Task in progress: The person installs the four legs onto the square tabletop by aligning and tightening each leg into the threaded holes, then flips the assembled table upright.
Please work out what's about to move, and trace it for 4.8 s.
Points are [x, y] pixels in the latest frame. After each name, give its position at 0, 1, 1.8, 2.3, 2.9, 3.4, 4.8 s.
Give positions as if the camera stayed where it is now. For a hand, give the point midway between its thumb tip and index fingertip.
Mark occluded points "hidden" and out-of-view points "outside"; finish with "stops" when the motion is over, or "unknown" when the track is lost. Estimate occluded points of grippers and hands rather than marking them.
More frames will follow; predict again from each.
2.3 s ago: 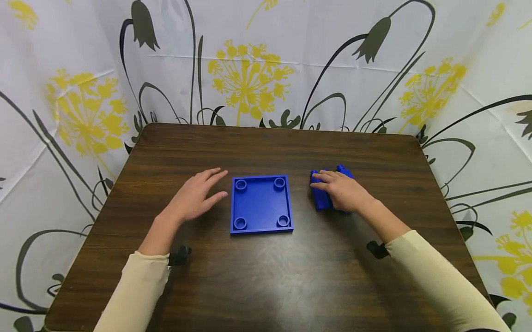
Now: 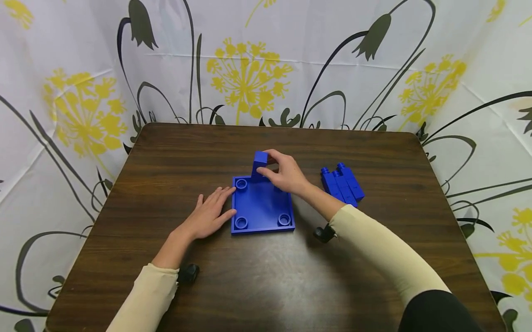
blue square table leg: [259, 169] [241, 173] stops
right hand: [249, 163] [232, 166] [230, 167] [228, 166] [229, 168] stops

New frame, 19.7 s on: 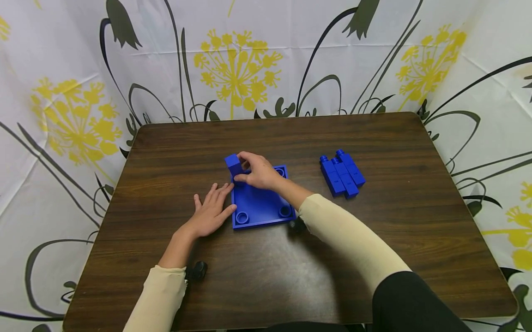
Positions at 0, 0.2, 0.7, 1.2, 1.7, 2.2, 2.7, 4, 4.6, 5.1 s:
blue square table leg: [332, 176] [332, 176] [332, 176] [332, 176] [332, 176] [332, 176] [332, 176] [331, 187] [330, 190] [333, 185]
right hand: [225, 170] [226, 171] [226, 171] [226, 171] [225, 170] [225, 171] [267, 173] [322, 197] [324, 197] [321, 186]

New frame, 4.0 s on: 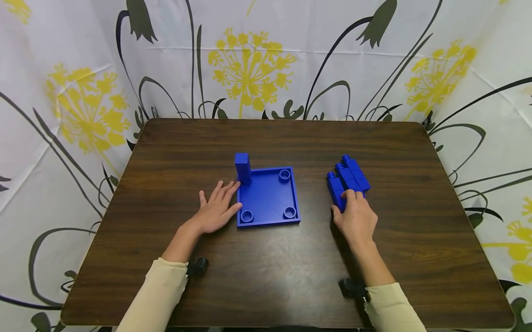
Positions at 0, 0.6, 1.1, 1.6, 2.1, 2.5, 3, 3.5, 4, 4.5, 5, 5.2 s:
blue square table leg: [337, 191] [336, 193] [340, 189] [326, 167] [294, 158] [291, 159] [288, 163] stops
right hand: [327, 200] [329, 200] [328, 189] [314, 163] [282, 156] [277, 158] [274, 162] stops

